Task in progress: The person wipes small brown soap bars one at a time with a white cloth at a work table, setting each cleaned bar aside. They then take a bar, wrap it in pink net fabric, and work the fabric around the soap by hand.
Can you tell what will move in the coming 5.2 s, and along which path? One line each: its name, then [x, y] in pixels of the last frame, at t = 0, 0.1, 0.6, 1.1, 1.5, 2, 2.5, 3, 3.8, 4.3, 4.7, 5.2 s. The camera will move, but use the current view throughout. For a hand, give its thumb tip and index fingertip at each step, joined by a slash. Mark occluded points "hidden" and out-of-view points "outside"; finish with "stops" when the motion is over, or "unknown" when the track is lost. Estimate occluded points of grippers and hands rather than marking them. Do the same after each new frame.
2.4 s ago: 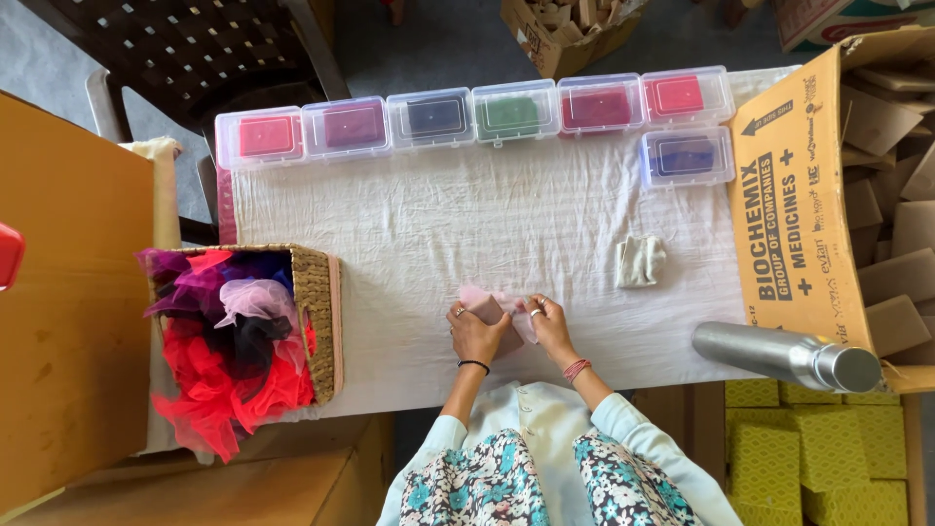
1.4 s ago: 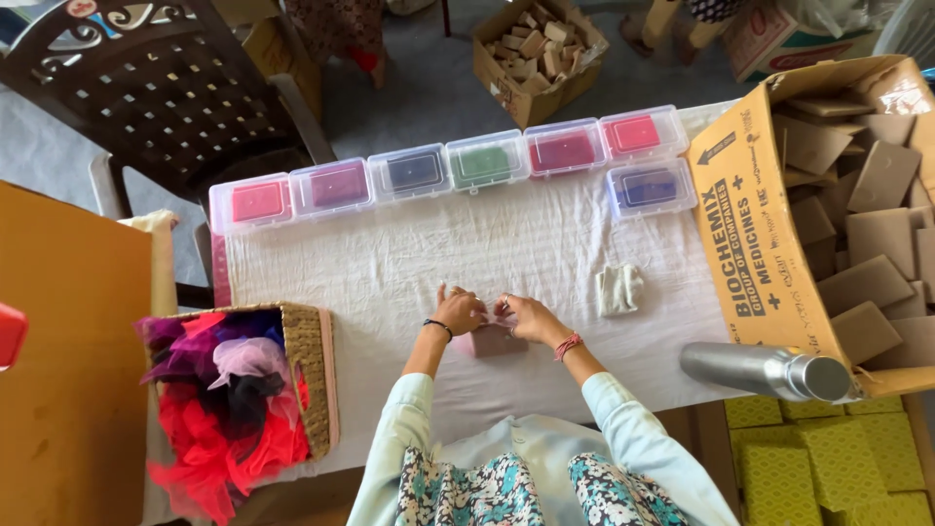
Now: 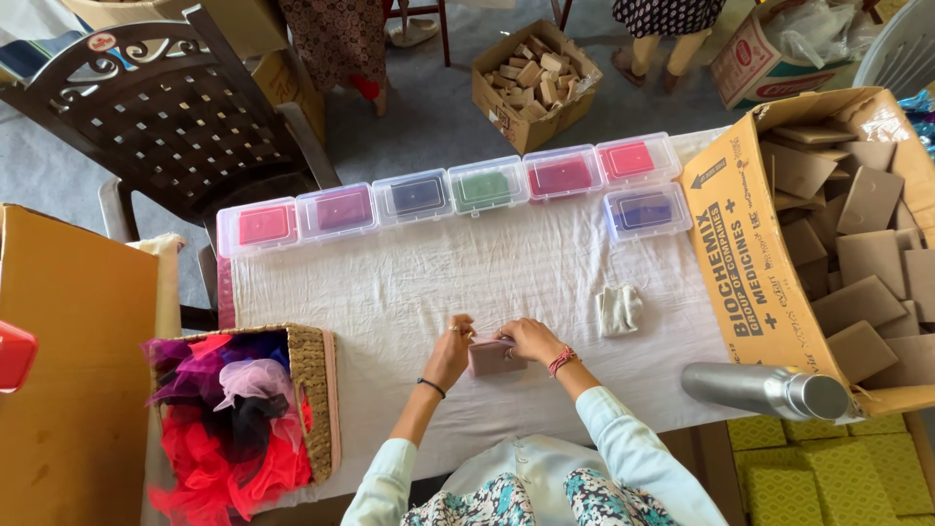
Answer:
brown soap bar: [497, 358] [497, 356] [500, 356] [500, 358] [500, 357] [499, 369] [495, 366] [494, 367] [501, 377] [498, 372] stops
left hand: [473, 334]/[471, 324] [472, 331]/[477, 318] [498, 349]/[483, 323] [491, 367]/[478, 345] [491, 367]/[479, 343] [491, 372]/[478, 360] [487, 369]/[473, 361] [472, 355]/[461, 357] [487, 382]/[478, 404] [479, 374]/[476, 388] [480, 376]/[479, 387] [483, 379]/[480, 380]
right hand: [507, 359]/[495, 339] [508, 358]/[497, 337] [507, 358]/[496, 340] [517, 357]/[512, 345] [514, 355]/[514, 351] [514, 351]/[513, 350] [516, 354]/[511, 351] [512, 357]/[507, 349] [515, 366]/[508, 350] [519, 374]/[506, 351] [508, 395]/[484, 363] [495, 409]/[486, 365]

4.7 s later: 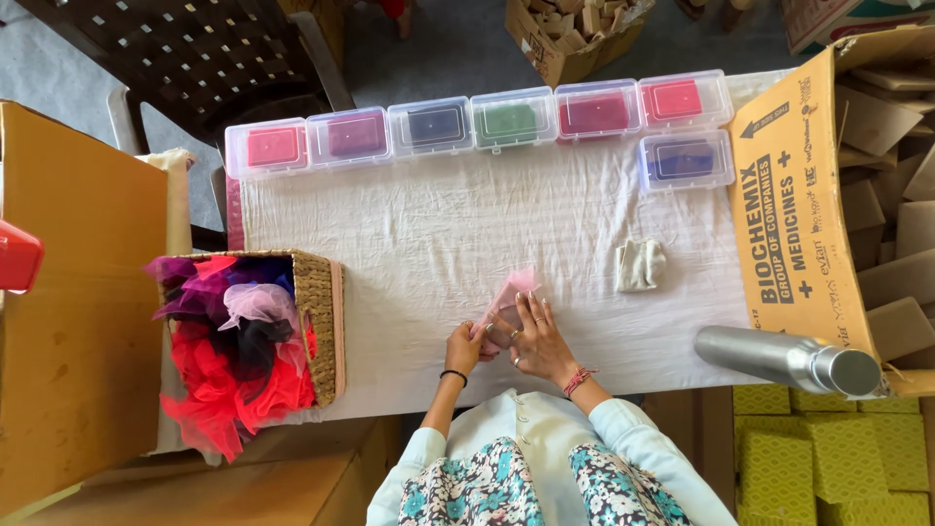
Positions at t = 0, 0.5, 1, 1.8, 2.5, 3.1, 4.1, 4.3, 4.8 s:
left hand: [487, 325]/[485, 335] [490, 328]/[487, 329] [494, 333]/[489, 333] [499, 332]/[498, 322] [501, 329]/[498, 305] [498, 330]/[511, 300] [502, 330]/[487, 298] [500, 328]/[484, 297] [490, 319]/[471, 295]
right hand: [513, 345]/[491, 312] [499, 358]/[494, 314] [499, 337]/[500, 314] [511, 326]/[508, 308] [513, 326]/[510, 301] [516, 285]/[533, 278] [517, 334]/[510, 309] [508, 340]/[508, 318] [509, 334]/[501, 317]

